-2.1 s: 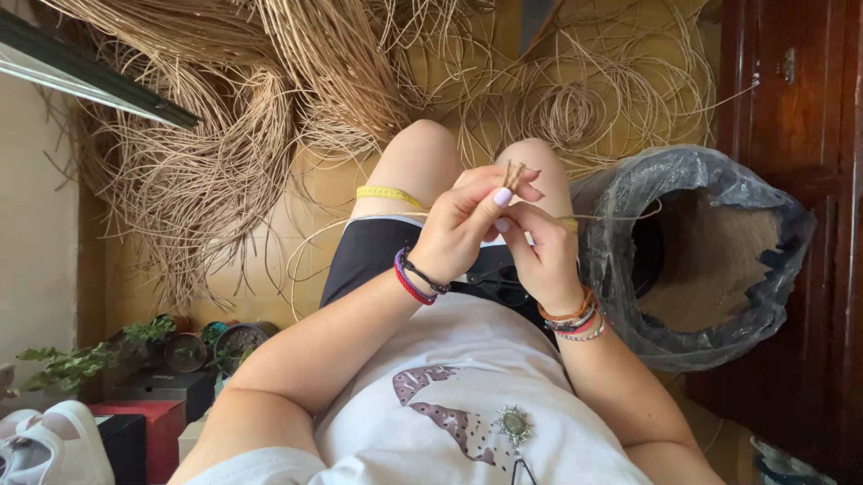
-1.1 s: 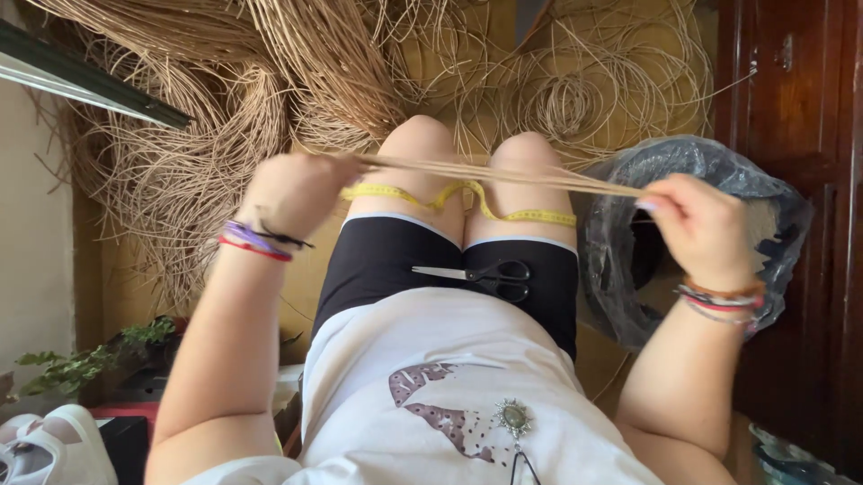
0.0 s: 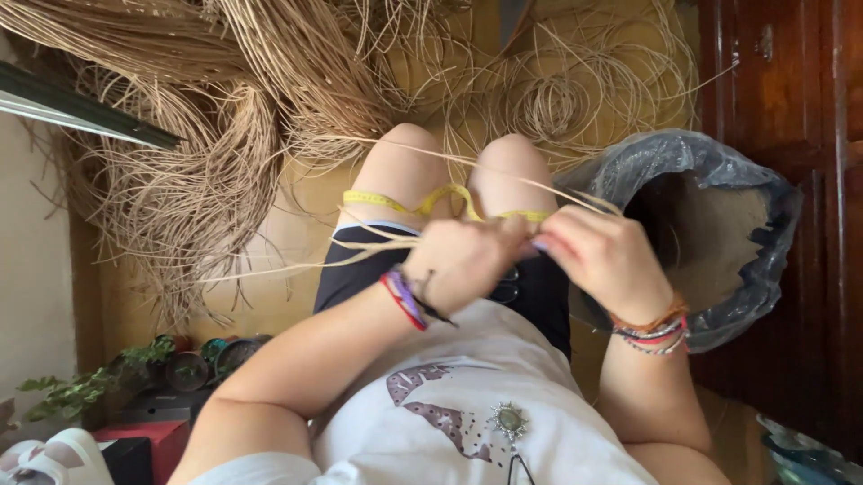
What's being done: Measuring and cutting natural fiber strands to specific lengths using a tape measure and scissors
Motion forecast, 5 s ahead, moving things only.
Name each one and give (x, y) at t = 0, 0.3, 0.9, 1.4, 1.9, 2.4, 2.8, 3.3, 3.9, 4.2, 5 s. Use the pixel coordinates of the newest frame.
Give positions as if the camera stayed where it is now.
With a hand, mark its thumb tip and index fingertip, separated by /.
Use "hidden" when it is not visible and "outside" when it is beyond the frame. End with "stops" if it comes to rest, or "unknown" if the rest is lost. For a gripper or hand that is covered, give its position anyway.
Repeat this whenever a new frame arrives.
bunch of tan fiber strands: (523, 240) (504, 182) (510, 183) (512, 183) (525, 202) (535, 191) (542, 231) (537, 181) (534, 224) (505, 178) (508, 243)
left hand: (531, 250)/(520, 240) (374, 176)/(356, 182) (400, 192)/(384, 191) (380, 165)/(371, 166) (389, 203)/(413, 191) (435, 206)/(449, 196) (547, 262)/(552, 187) (516, 249)/(523, 145) (526, 268)/(551, 172) (375, 165)/(372, 171) (505, 276)/(521, 200)
right hand: (539, 236)/(542, 238) (629, 230)/(636, 233) (624, 234)/(629, 233) (662, 232)/(664, 229) (642, 236)/(645, 238) (629, 219)/(640, 221) (535, 235)/(550, 233) (562, 227)/(573, 231) (549, 230)/(560, 236) (632, 221)/(628, 216) (511, 249)/(512, 247)

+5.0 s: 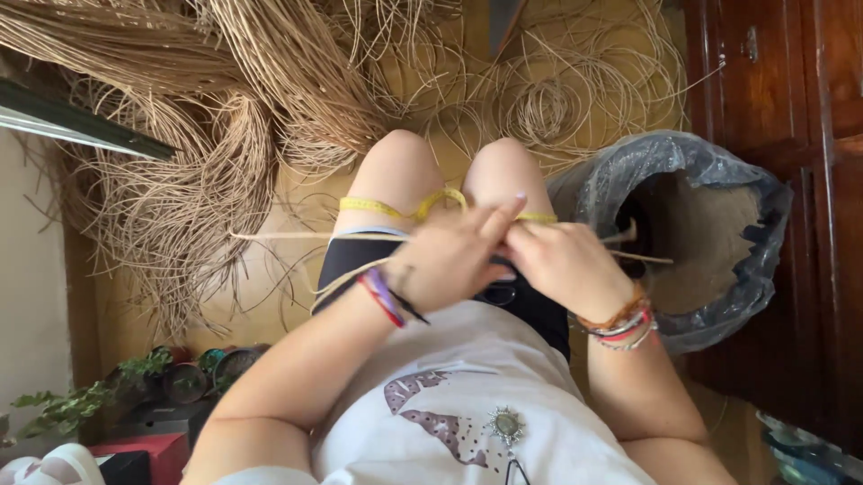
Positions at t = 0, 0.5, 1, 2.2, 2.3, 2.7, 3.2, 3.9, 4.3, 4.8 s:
black-handled scissors: (499, 291) (499, 291) (499, 291) (512, 244) (511, 236) (476, 253) (458, 281) stops
bunch of tan fiber strands: (506, 242) (472, 239) (462, 197) (485, 245) (482, 224) (430, 169) (428, 177) (404, 151) (439, 186) (421, 197)
single tan fiber strand: hidden hidden hidden hidden hidden (524, 212) (524, 212) (498, 185) (555, 193) (547, 187)
left hand: (503, 275)/(517, 199) (464, 277)/(465, 194) (452, 211)/(455, 207) (466, 258)/(462, 281) (464, 236)/(466, 265) (417, 192)/(418, 215) (419, 192)/(421, 216) (397, 177)/(404, 185) (429, 203)/(431, 219) (379, 206)/(389, 205)
right hand: (508, 248)/(509, 246) (501, 244)/(497, 242) (521, 225)/(517, 213) (521, 281)/(489, 268) (524, 273)/(501, 265) (490, 286)/(491, 253) (490, 277)/(474, 261) (520, 205)/(510, 189) (479, 229)/(478, 218) (505, 218)/(492, 214)

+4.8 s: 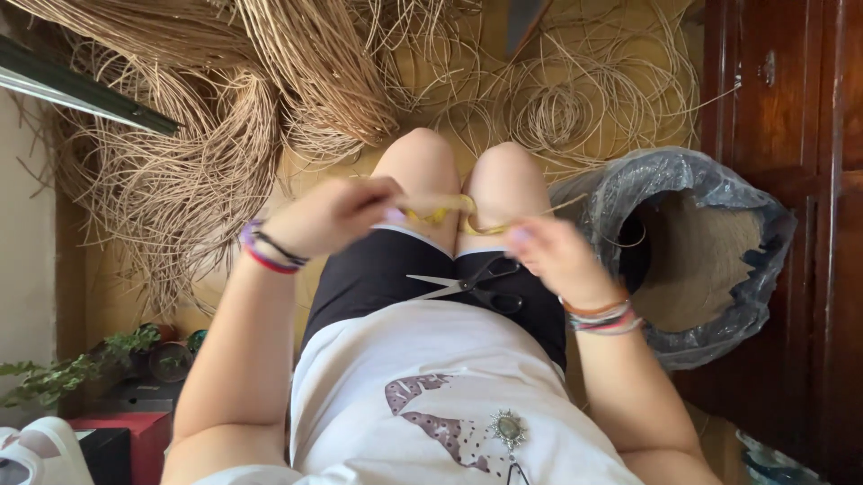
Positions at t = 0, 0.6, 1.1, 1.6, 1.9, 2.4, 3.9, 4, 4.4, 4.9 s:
bunch of tan fiber strands: (434, 205) (468, 240) (526, 217) (575, 191) (552, 245) (548, 225) (711, 233) (720, 201) (686, 336) (666, 200)
left hand: (391, 210)/(400, 210) (424, 229)/(414, 214) (485, 302)/(472, 289) (447, 227)/(455, 203) (379, 173)/(383, 153) (464, 295)/(458, 278) (383, 170)/(389, 150) (450, 209)/(453, 194) (434, 210)/(431, 201) (476, 215)/(452, 178)
right hand: (516, 231)/(504, 226) (514, 245)/(501, 236) (483, 249)/(495, 258) (573, 231)/(507, 244) (584, 299)/(537, 302) (499, 254)/(502, 287) (731, 276)/(680, 283) (627, 235)/(593, 250) (609, 363)/(590, 320) (624, 218)/(591, 226)

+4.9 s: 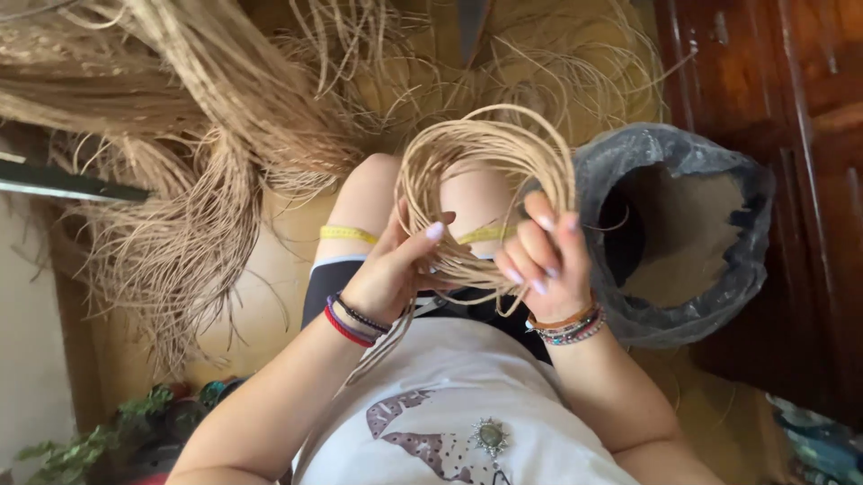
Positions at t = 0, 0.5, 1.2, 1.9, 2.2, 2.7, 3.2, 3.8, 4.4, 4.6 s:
yellow tape measure: (472, 236) (472, 236) (472, 236) (431, 202) (420, 214) (343, 220) (469, 263) (418, 264) (422, 265) (424, 254)
bunch of tan fiber strands: (485, 195) (445, 120) (493, 17) (493, 17) (493, 17) hidden hidden hidden hidden hidden
single tan fiber strand: hidden hidden (505, 203) (537, 228) (497, 184) (465, 252) (550, 211) (464, 236) (447, 257) (442, 252)
left hand: (438, 227)/(419, 194) (432, 160)/(391, 134) (434, 157)/(444, 141) (401, 254)/(390, 233) (399, 218)/(396, 214) (446, 249)/(455, 225) (367, 256)/(362, 257) (368, 261)/(376, 253) (428, 280)/(429, 254) (421, 262)/(421, 232)
right hand: (575, 213)/(547, 225) (500, 180)/(533, 141) (482, 222)/(463, 199) (507, 236)/(505, 235) (538, 223)/(531, 226) (474, 248)/(465, 248) (580, 234)/(580, 240) (494, 249)/(484, 266) (476, 266)/(478, 287) (475, 269)/(475, 283)

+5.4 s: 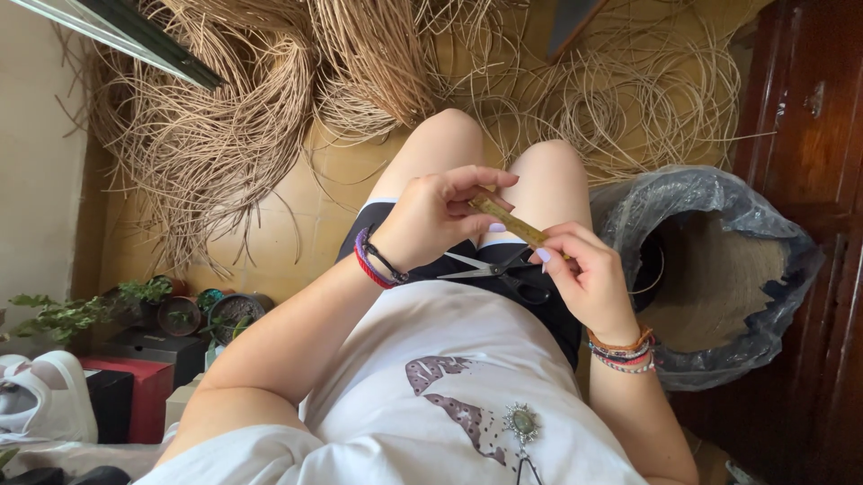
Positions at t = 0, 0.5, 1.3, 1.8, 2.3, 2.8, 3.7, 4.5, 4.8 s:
yellow tape measure: (510, 221) (514, 216) (442, 173) (514, 231) (573, 266) (575, 266) (649, 280) (542, 239) (542, 239)
single tan fiber strand: (512, 222) (512, 215) (521, 245) (484, 229) (537, 263) (519, 273) (560, 278) (585, 279) (612, 251)
left hand: (503, 229)/(511, 178) (497, 195)/(501, 183) (529, 245)/(529, 232) (386, 179)/(368, 191) (520, 258)/(516, 253) (467, 236)/(467, 211) (532, 264)/(514, 265) (572, 281)/(575, 273) (610, 259)/(609, 271)
right hand: (542, 247)/(538, 259) (539, 248)/(532, 240) (536, 250)/(531, 260) (630, 286)/(617, 290) (603, 286)/(587, 287) (617, 298)/(604, 299) (657, 313)/(639, 308) (630, 299)/(617, 288) (612, 260)/(596, 254)

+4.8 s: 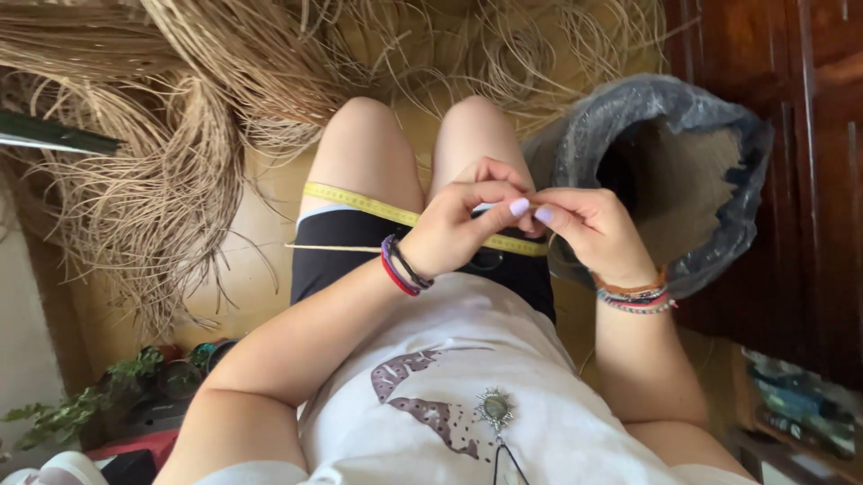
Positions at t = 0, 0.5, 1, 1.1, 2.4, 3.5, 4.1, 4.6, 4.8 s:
single tan fiber strand: (529, 201) (447, 168) (481, 209) (519, 211) (482, 205) (470, 137) (403, 101) (509, 187) (498, 191)
left hand: (524, 212)/(529, 223) (337, 108)/(353, 101) (412, 169)/(394, 91) (517, 229)/(518, 154) (480, 216)/(479, 199) (473, 148)/(498, 160) (402, 124)/(432, 137) (246, 115)/(290, 73) (504, 228)/(494, 168)
right hand: (534, 209)/(519, 207) (528, 201)/(515, 190) (542, 214)/(534, 217) (513, 222)/(510, 221) (494, 200)/(486, 202) (458, 179)/(461, 148) (482, 183)/(464, 194) (557, 185)/(554, 190) (500, 202)/(517, 208)

